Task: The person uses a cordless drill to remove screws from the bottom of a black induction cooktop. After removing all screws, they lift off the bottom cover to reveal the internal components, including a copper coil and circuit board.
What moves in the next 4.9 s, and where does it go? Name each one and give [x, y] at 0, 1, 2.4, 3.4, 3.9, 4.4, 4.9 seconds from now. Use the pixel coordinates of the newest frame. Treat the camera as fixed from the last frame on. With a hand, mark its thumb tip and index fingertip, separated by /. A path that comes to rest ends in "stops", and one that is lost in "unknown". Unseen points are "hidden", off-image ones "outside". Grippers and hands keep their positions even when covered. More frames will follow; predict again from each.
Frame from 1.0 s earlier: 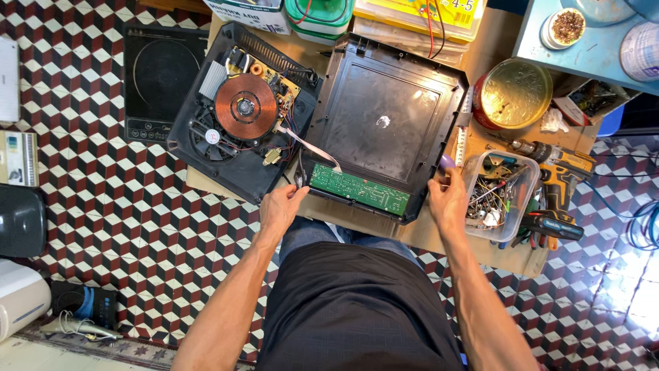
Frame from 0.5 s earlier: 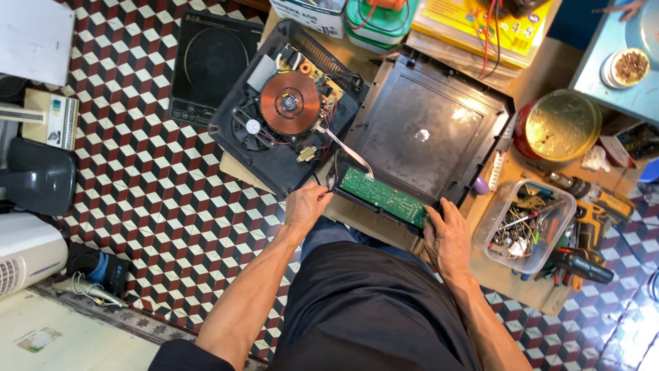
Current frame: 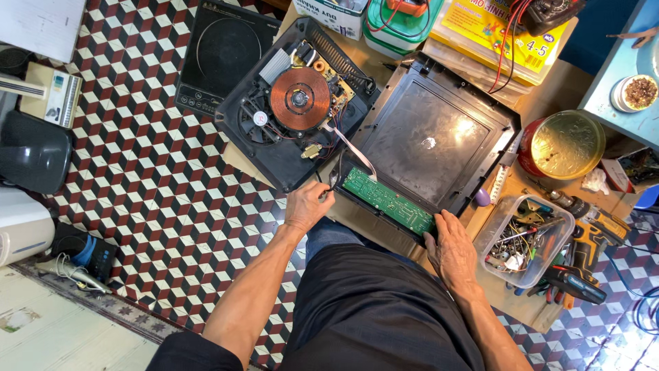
left hand: [331, 191]/[328, 190] [334, 183]/[333, 172] [338, 183]/[327, 169] [335, 181]/[330, 172] [337, 177]/[332, 168] [325, 188]/[318, 171] [319, 187]/[321, 178]
right hand: [426, 236]/[440, 215] [441, 231]/[447, 218] [441, 230]/[447, 218] [439, 230]/[445, 218] [441, 228]/[446, 217] [460, 235]/[464, 229] [450, 248]/[449, 246]

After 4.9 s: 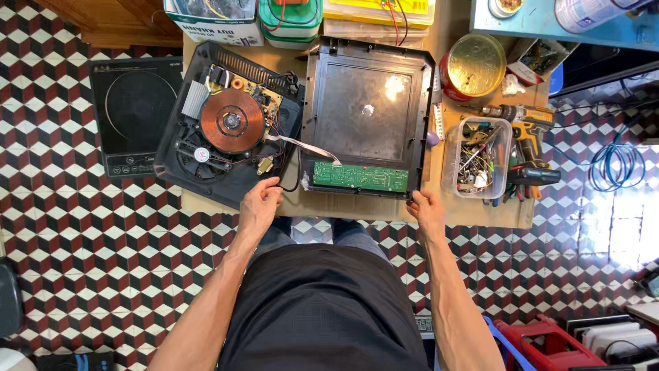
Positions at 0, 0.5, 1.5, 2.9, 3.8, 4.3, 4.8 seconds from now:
black cooktop cover with green circuit board: [368, 116] [365, 115] [367, 112] [355, 109] stops
white ribbon cable: [307, 147] [307, 147] [307, 147] [307, 147] [333, 165] [339, 173] [339, 174]
left hand: [278, 189]/[277, 180] [302, 203]/[304, 197] [313, 206]/[312, 199] [239, 177]/[239, 180] [255, 156]/[230, 105] [265, 161]/[244, 109] [266, 163]/[247, 111]
right hand: [416, 191]/[415, 189] [408, 187]/[406, 185] [405, 194]/[401, 193] [288, 169]/[294, 163] [283, 148]/[286, 149] [282, 153]/[282, 156] [283, 152]/[284, 159]

